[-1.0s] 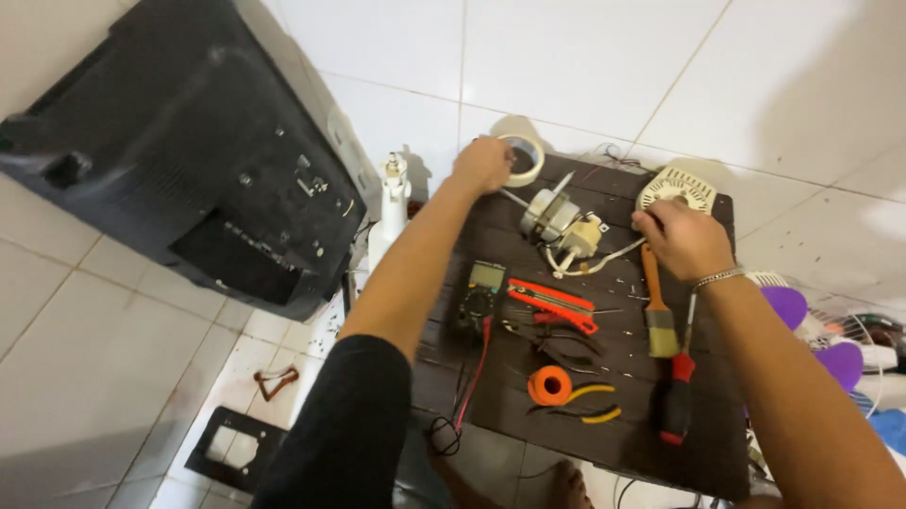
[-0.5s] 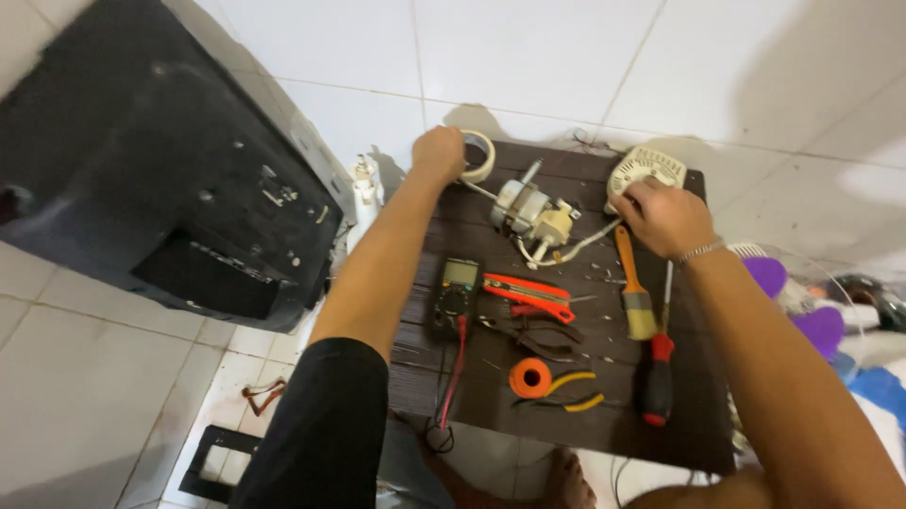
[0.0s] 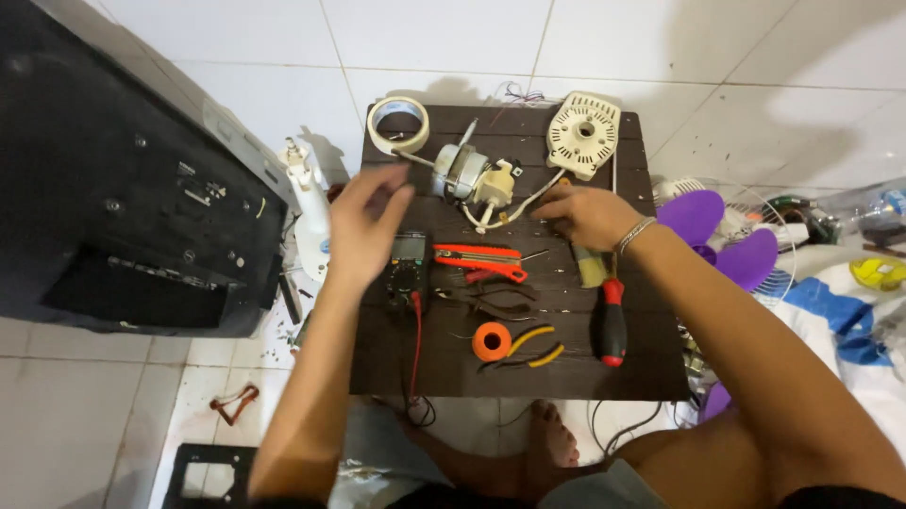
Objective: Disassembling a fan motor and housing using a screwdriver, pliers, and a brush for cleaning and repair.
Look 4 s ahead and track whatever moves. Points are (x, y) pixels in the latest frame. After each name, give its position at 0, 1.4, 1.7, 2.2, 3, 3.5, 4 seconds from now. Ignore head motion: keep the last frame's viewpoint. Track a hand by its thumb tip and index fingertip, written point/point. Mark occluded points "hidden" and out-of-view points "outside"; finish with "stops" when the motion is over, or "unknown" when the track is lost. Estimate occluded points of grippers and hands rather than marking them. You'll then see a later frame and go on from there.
left hand: (405, 191)/(402, 169) (373, 248)/(371, 239) (374, 247)/(372, 239) (374, 248)/(373, 239) (360, 235)/(359, 233) (365, 241)/(368, 239) (360, 244)/(367, 240)
right hand: (557, 226)/(538, 219) (554, 217)/(555, 212) (593, 192)/(584, 188) (560, 237)/(566, 230) (374, 114)/(376, 111) (477, 133)/(469, 112) (597, 266)/(629, 226)

